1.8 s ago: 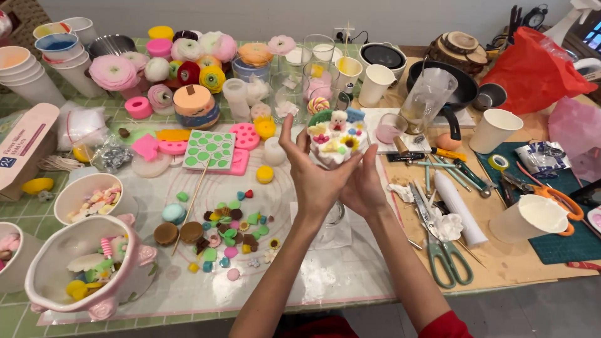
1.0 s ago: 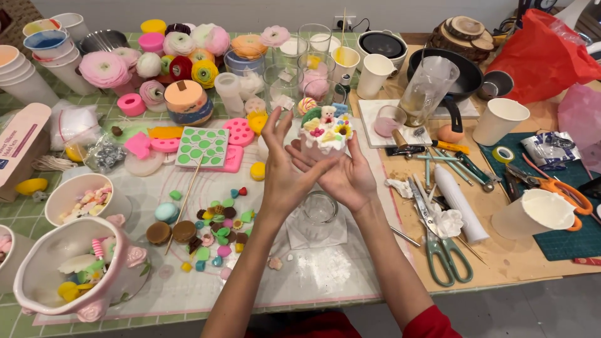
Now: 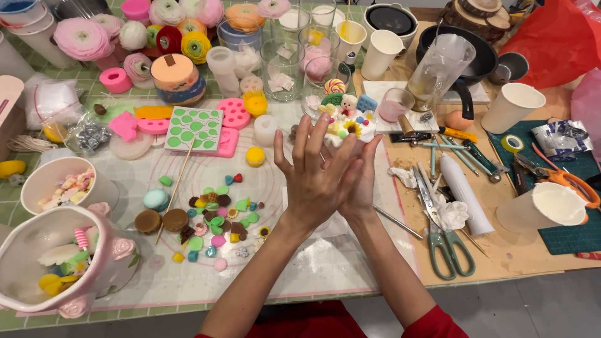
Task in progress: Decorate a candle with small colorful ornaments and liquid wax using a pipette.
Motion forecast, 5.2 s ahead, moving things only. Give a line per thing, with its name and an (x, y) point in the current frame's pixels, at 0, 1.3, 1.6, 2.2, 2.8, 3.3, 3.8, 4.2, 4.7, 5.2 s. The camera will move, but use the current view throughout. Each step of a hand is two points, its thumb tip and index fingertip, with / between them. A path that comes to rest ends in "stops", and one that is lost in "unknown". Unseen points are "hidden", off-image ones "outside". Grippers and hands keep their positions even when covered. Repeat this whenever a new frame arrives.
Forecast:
decorated pink candle with white cream top and colorful ornaments: (346, 124) (346, 123) (345, 123) (346, 124) (371, 121) (367, 122) (372, 122) (366, 124) (356, 129) (356, 131)
left hand: (357, 160)/(352, 136) (353, 162)/(352, 140) (356, 167)/(354, 144) (359, 172)/(358, 154) (354, 152)/(340, 109) (356, 154)/(345, 120) (354, 158)/(348, 133) (345, 152)/(344, 130) (334, 147)/(329, 141) (334, 149)/(329, 145)
right hand: (382, 138)/(334, 117) (380, 140)/(338, 121) (380, 137)/(326, 120) (377, 134)/(322, 120) (390, 128)/(354, 112) (387, 129)/(344, 115) (394, 129)/(351, 111) (392, 133)/(347, 112) (377, 136)/(337, 122) (374, 138)/(334, 125)

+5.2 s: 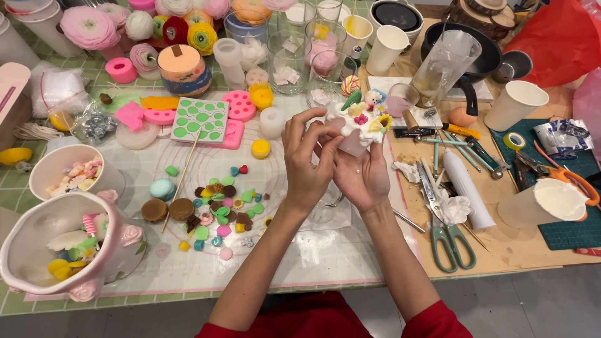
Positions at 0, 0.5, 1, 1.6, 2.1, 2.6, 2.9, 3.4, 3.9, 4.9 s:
decorated pink candle with white cream top and colorful ornaments: (361, 122) (362, 123) (359, 125) (359, 132) (449, 124) (495, 148) (491, 148) (490, 150) (476, 148) (528, 150)
left hand: (340, 138)/(335, 134) (343, 143)/(337, 134) (338, 143)/(305, 123) (338, 150)/(304, 120) (370, 141)/(372, 127) (455, 174)/(440, 172) (456, 174)/(466, 163) (448, 186)/(468, 169) (446, 187)/(451, 179) (404, 165)/(402, 167)
right hand: (378, 130)/(339, 116) (378, 131)/(342, 117) (381, 130)/(339, 114) (384, 135)/(338, 120) (481, 140)/(422, 116) (530, 167)/(488, 130) (523, 168)/(481, 131) (523, 170)/(474, 134) (514, 166)/(453, 135) (565, 176)/(518, 135)

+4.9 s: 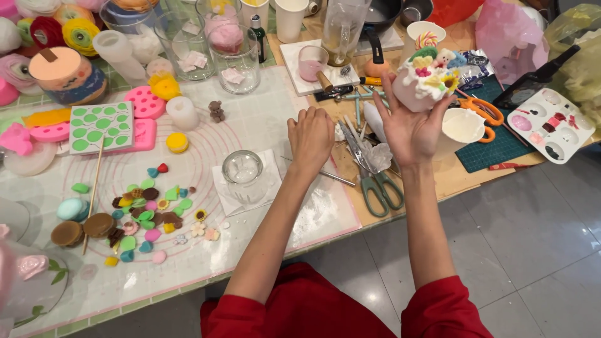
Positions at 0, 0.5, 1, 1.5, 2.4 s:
decorated pink candle with white cream top and colorful ornaments: (425, 79) (444, 86) (402, 102) (376, 107) (289, 123)
left hand: (328, 120)/(327, 123) (328, 128)/(325, 125) (325, 126)/(329, 123) (322, 106)/(322, 94) (288, 159)/(224, 87)
right hand: (458, 95)/(415, 66) (471, 102)/(430, 73) (427, 112)/(387, 90) (404, 115)/(355, 98) (321, 138)/(273, 114)

